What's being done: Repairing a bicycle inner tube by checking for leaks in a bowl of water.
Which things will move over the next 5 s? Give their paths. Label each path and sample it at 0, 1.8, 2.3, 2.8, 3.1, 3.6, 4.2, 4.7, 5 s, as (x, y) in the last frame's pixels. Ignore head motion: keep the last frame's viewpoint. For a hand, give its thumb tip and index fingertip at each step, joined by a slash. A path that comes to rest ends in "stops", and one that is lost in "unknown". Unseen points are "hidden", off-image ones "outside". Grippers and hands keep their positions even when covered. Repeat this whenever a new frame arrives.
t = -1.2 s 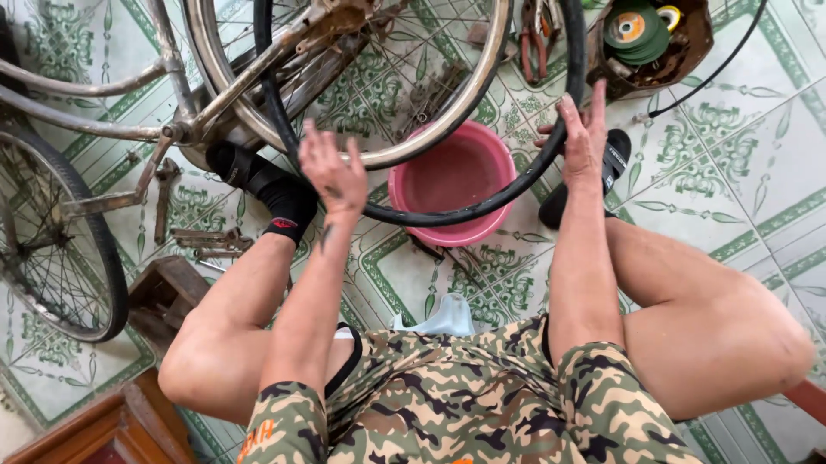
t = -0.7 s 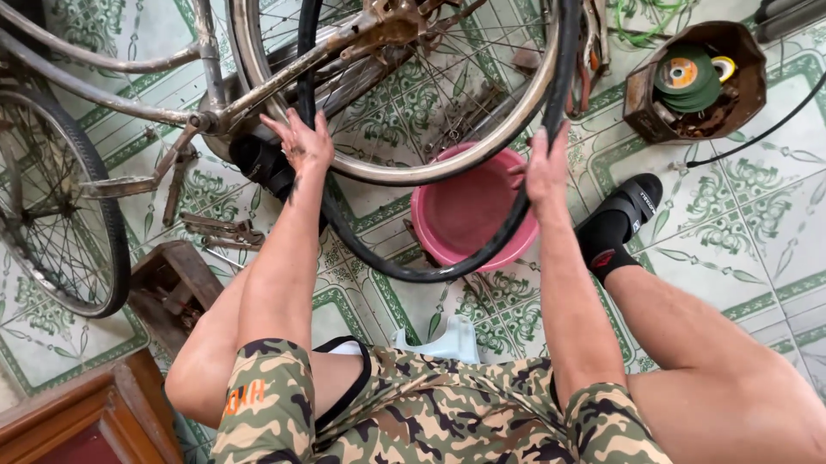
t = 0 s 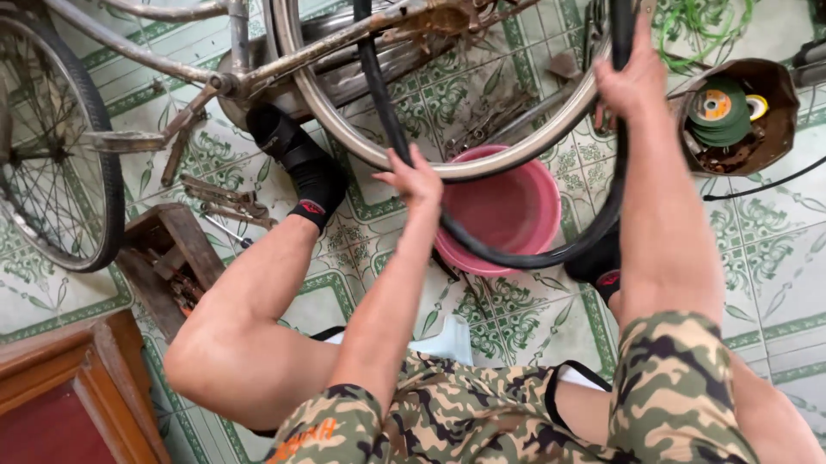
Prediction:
black bicycle inner tube: (516, 260) (504, 233) (480, 210) (490, 194) (488, 179) (467, 151) (475, 159) (498, 122) (498, 122)
pink plastic basin: (494, 211) (494, 211) (494, 211) (494, 211) (494, 211) (494, 211) (494, 211) (494, 211) (545, 150)
right hand: (600, 67)/(646, 9) (631, 84)/(619, 97) (627, 95)/(616, 105) (602, 113)/(614, 106) (599, 127)/(597, 131) (597, 109)/(603, 113) (649, 154)/(668, 151) (607, 203)/(610, 206) (560, 189)/(560, 192)

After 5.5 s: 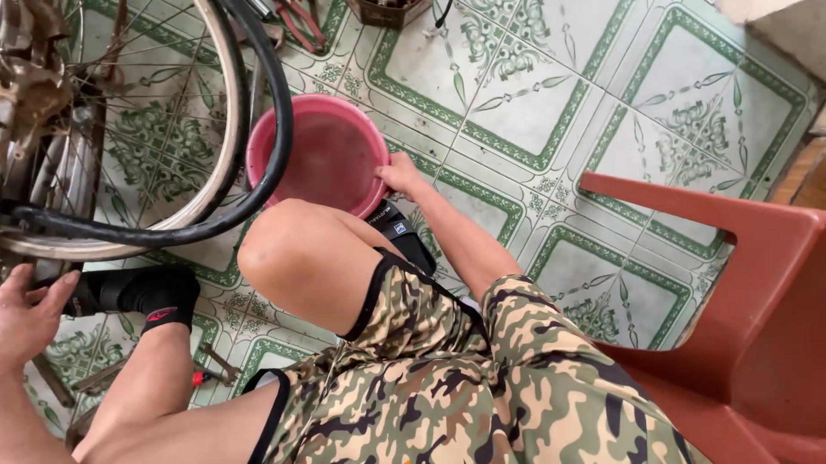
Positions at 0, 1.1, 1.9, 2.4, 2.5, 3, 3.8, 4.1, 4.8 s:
black bicycle inner tube: (168, 237) (168, 237) (168, 237) (168, 237) (168, 237) (239, 197) (239, 217) (243, 221) (257, 219)
pink plastic basin: (318, 157) outside (389, 1) stops
left hand: (75, 277)/(33, 276) (104, 284)/(69, 288) (113, 300)/(95, 301) unknown
right hand: (375, 173)/(374, 176) (550, 63)/(554, 68) (505, 65)/(508, 62) outside (263, 10)/outside (279, 92)/(293, 98) (242, 121)/(275, 80) (242, 115)/(253, 69) outside

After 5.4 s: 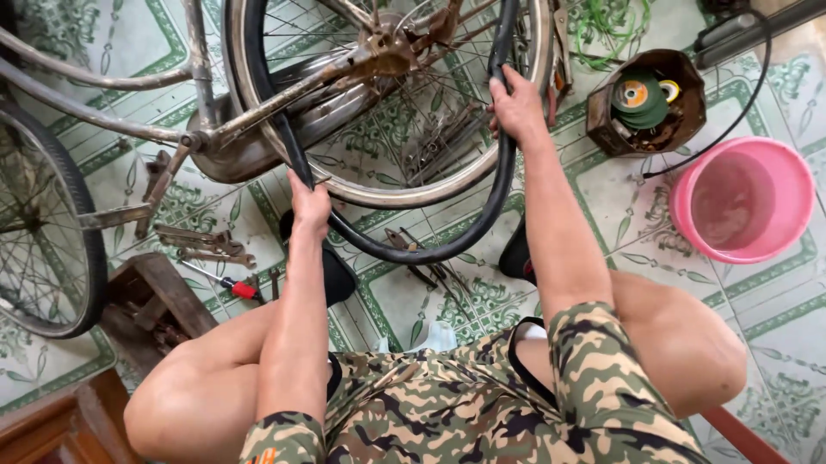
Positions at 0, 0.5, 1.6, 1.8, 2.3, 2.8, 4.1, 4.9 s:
black bicycle inner tube: (419, 256) (423, 254) (459, 253) (452, 253) (422, 235) (443, 259) (454, 232) (433, 229)
left hand: (323, 185)/(289, 163) (319, 167)/(288, 157) (364, 196)/(330, 204) (359, 193)/(322, 206) (348, 190)/(323, 189) (383, 227)/(389, 232) (416, 213)/(412, 197) (409, 210)/(404, 199)
right hand: (493, 81)/(504, 60) (504, 123)/(547, 101) (501, 84)/(511, 57) (508, 95)/(532, 56) (538, 131)/(545, 123) (556, 120)/(550, 128) (421, 196)/(429, 201) (411, 194)/(416, 198)

